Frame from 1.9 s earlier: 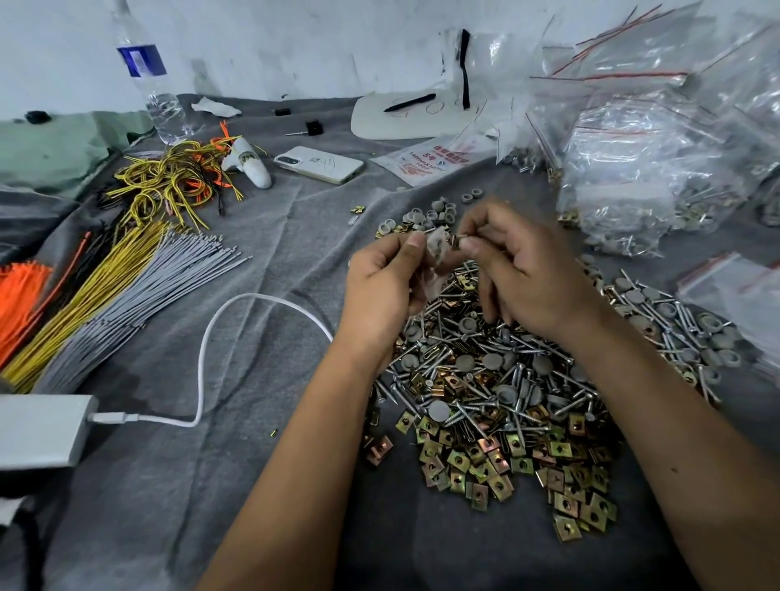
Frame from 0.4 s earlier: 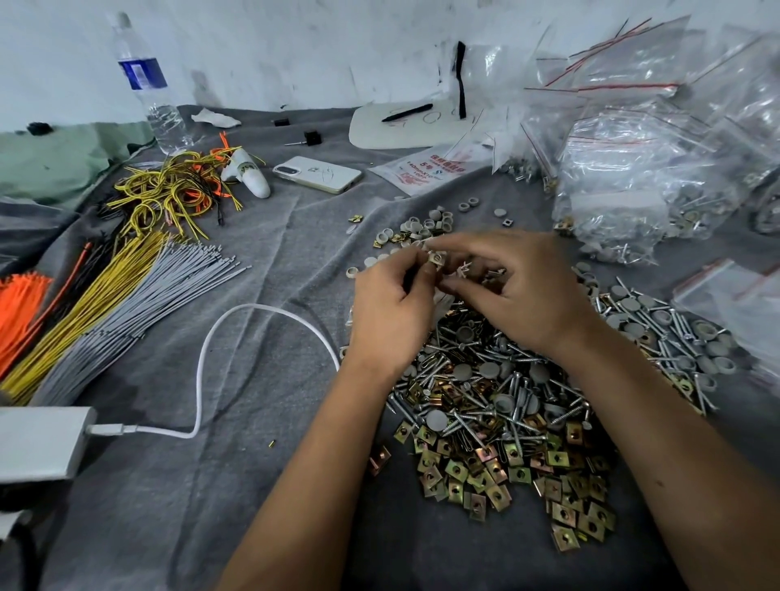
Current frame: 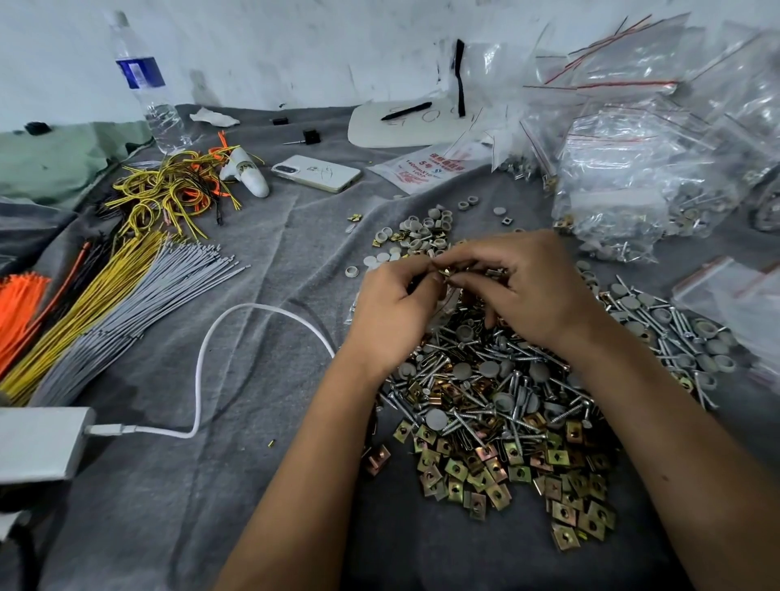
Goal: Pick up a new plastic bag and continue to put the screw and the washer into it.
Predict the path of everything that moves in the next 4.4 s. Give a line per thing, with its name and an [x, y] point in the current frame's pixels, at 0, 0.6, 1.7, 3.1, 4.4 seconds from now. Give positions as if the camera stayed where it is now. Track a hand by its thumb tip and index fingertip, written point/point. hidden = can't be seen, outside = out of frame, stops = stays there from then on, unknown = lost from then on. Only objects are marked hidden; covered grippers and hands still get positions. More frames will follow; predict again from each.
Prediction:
clear zip bag with red strip: [441, 302] [444, 308] [458, 307] [433, 280] [434, 277]
left hand: [432, 275]/[441, 294] [441, 277]/[438, 300] [447, 286]/[445, 311] [408, 261]/[413, 280] [454, 281]/[440, 265]
right hand: [453, 278]/[439, 254] [446, 267]/[445, 280] [455, 260]/[459, 281] [431, 278]/[440, 274] [455, 253]/[453, 250]

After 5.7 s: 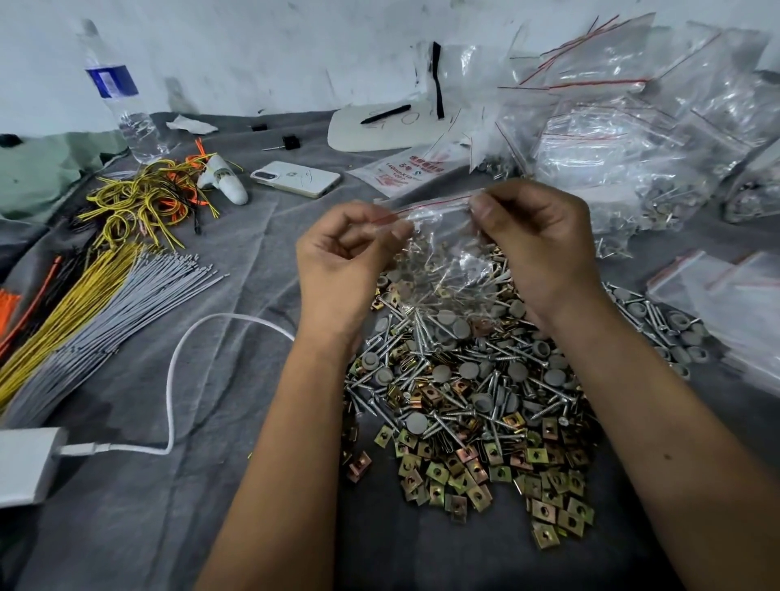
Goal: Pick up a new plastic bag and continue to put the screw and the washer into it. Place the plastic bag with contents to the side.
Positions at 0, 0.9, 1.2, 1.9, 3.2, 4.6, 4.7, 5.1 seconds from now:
clear zip bag with red strip: [446, 258] [447, 289] [452, 298] [455, 296] [461, 293] [578, 181] [579, 185] [585, 187]
left hand: [407, 233]/[389, 220] [427, 253]/[424, 258] [438, 261]/[429, 264] [428, 265]/[424, 270] [448, 242]/[443, 248] [641, 197]/[597, 169] [641, 197]/[595, 173] [660, 210]/[594, 174]
right hand: [474, 201]/[470, 193] [450, 240]/[462, 209] [448, 255]/[458, 233] [455, 248]/[464, 223] [465, 240]/[469, 228] [702, 198]/[733, 212] [727, 248]/[766, 251] [723, 273]/[757, 276]

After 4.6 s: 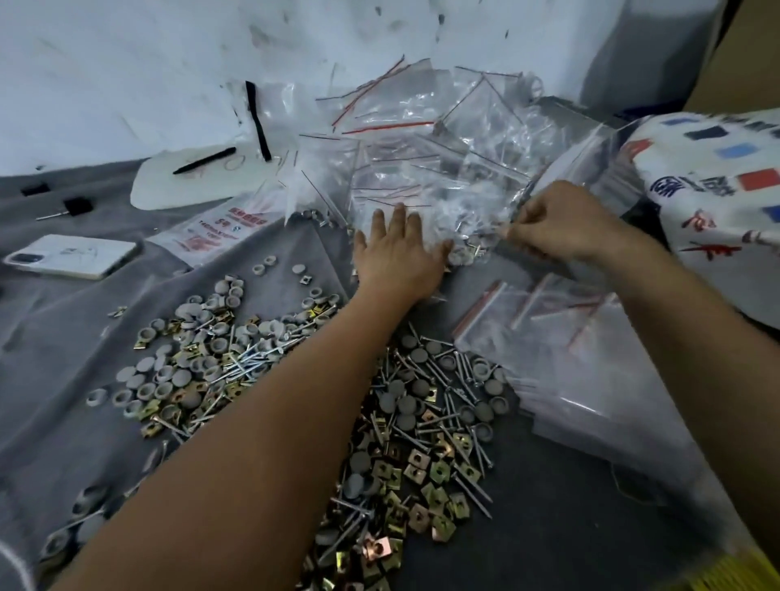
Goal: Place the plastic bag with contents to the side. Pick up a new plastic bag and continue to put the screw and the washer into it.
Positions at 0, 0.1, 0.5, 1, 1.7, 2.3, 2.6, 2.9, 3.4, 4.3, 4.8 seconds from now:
clear zip bag with red strip: [392, 225] [396, 229] [399, 231] [388, 252] stops
clear zip bag with red strip: [567, 341] [567, 341] [566, 343] [490, 250] [75, 297] [216, 318] [229, 340] [224, 345] [217, 334] [207, 341] [201, 337]
left hand: [448, 236]/[412, 209] [449, 236]/[412, 212] [464, 248]/[409, 214] [438, 173]/[442, 194] [54, 323]/[62, 335] [247, 360]/[222, 346] [236, 353]/[249, 352] [221, 347]/[238, 359] [218, 348]/[222, 362] [173, 335]/[191, 351] [175, 357]/[157, 361]
right hand: [495, 233]/[520, 244] [521, 279]/[553, 276] [526, 301]/[549, 302] [484, 204]/[500, 197] [121, 280]/[164, 316] [238, 331]/[238, 347] [231, 326]/[247, 353] [233, 328]/[242, 359] [211, 342]/[231, 358] [221, 333]/[241, 356] [238, 340]/[239, 339]

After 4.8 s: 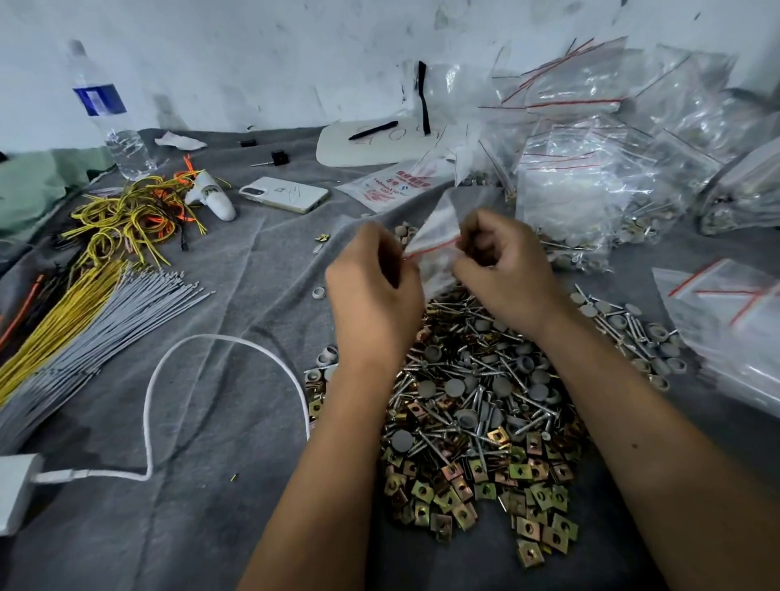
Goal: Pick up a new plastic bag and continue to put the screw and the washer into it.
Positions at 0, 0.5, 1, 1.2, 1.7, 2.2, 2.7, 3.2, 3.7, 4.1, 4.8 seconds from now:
clear zip bag with red strip: [435, 246] [307, 194] [352, 270] [356, 271] [364, 263] [387, 258] [392, 256] [368, 251] [379, 267] [380, 265] [367, 260]
small silver screw: hidden hidden hidden hidden [448, 251] [422, 264] [421, 257] hidden hidden hidden hidden
left hand: [403, 262]/[398, 260] [264, 233]/[254, 227] [389, 292]/[385, 303] [381, 285]/[383, 304] [372, 274]/[369, 268] [380, 270]/[382, 278] [382, 267]/[386, 277] [339, 261]/[341, 270] [364, 278]/[366, 279] [387, 281]/[390, 286] [349, 266]/[357, 270]
right hand: [448, 260]/[457, 255] [432, 303]/[433, 284] [437, 286]/[446, 283] [439, 291]/[438, 284] [445, 261]/[440, 250] [421, 272]/[412, 261] [420, 263]/[418, 251] [415, 270]/[422, 248] [406, 322]/[408, 306] [421, 263]/[420, 252] [403, 286]/[411, 271]

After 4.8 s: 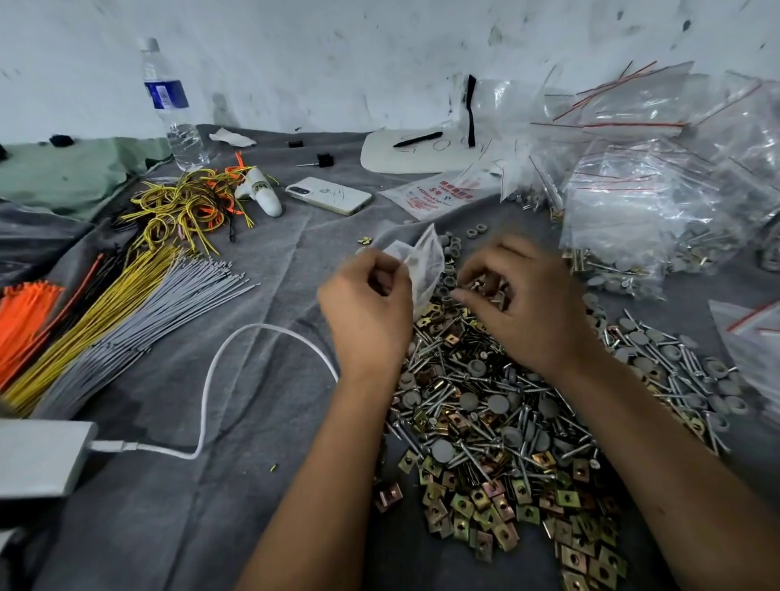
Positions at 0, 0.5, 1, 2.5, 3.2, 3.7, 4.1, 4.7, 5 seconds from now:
clear zip bag with red strip: [417, 266] [375, 260] [370, 276] [397, 258] [406, 271] [417, 265] [405, 261] [422, 266] [402, 267]
left hand: [397, 270]/[407, 274] [344, 273]/[359, 250] [333, 293]/[354, 269] [373, 265]/[380, 276] [428, 288]/[427, 294] [403, 274]/[403, 280] [388, 268]/[389, 272] [403, 289]/[439, 250] [405, 291]/[430, 281]
right hand: [452, 294]/[460, 280] [430, 340]/[439, 336] [463, 292]/[458, 286] [432, 331]/[436, 317] [455, 294]/[453, 282] [463, 284]/[468, 277] [462, 322]/[477, 319] [464, 282]/[459, 274] [468, 283]/[464, 271]

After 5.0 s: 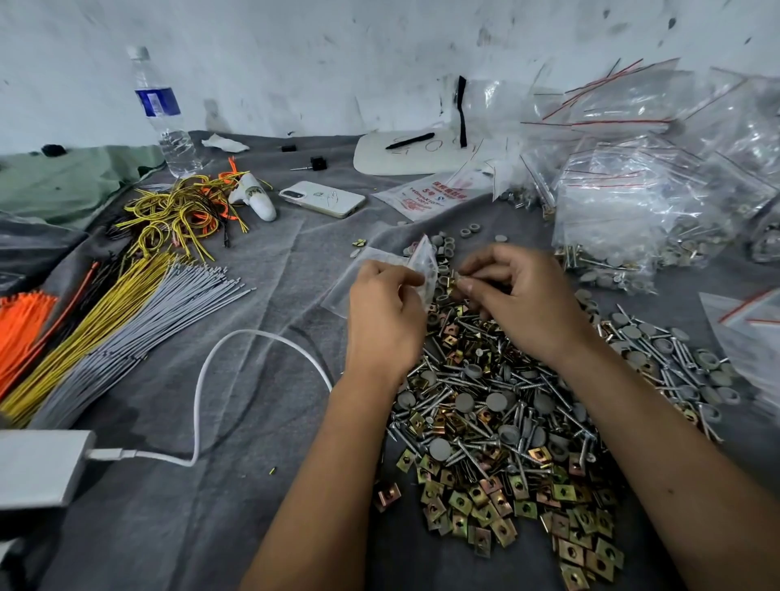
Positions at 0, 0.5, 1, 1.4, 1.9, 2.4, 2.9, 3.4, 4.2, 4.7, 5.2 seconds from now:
clear zip bag with red strip: [396, 268] [389, 271] [390, 276] [388, 277] [386, 267] [391, 275] [382, 270] [382, 279] [340, 249] [381, 260] [331, 214]
left hand: [400, 291]/[424, 281] [453, 292]/[452, 285] [452, 293]/[452, 297] [459, 287]/[458, 293] [388, 272]/[357, 243] [416, 289]/[422, 288] [414, 286]/[442, 270] [455, 296]/[456, 292] [327, 248]/[300, 210] [385, 292]/[391, 294] [309, 233]/[310, 234]
right hand: [462, 282]/[458, 270] [459, 285]/[458, 282] [467, 286]/[463, 287] [469, 273]/[463, 273] [432, 340]/[446, 324] [457, 315]/[461, 316] [467, 278]/[458, 274] [460, 295]/[458, 282] [456, 314]/[456, 298] [432, 306]/[426, 297] [440, 287]/[428, 269]

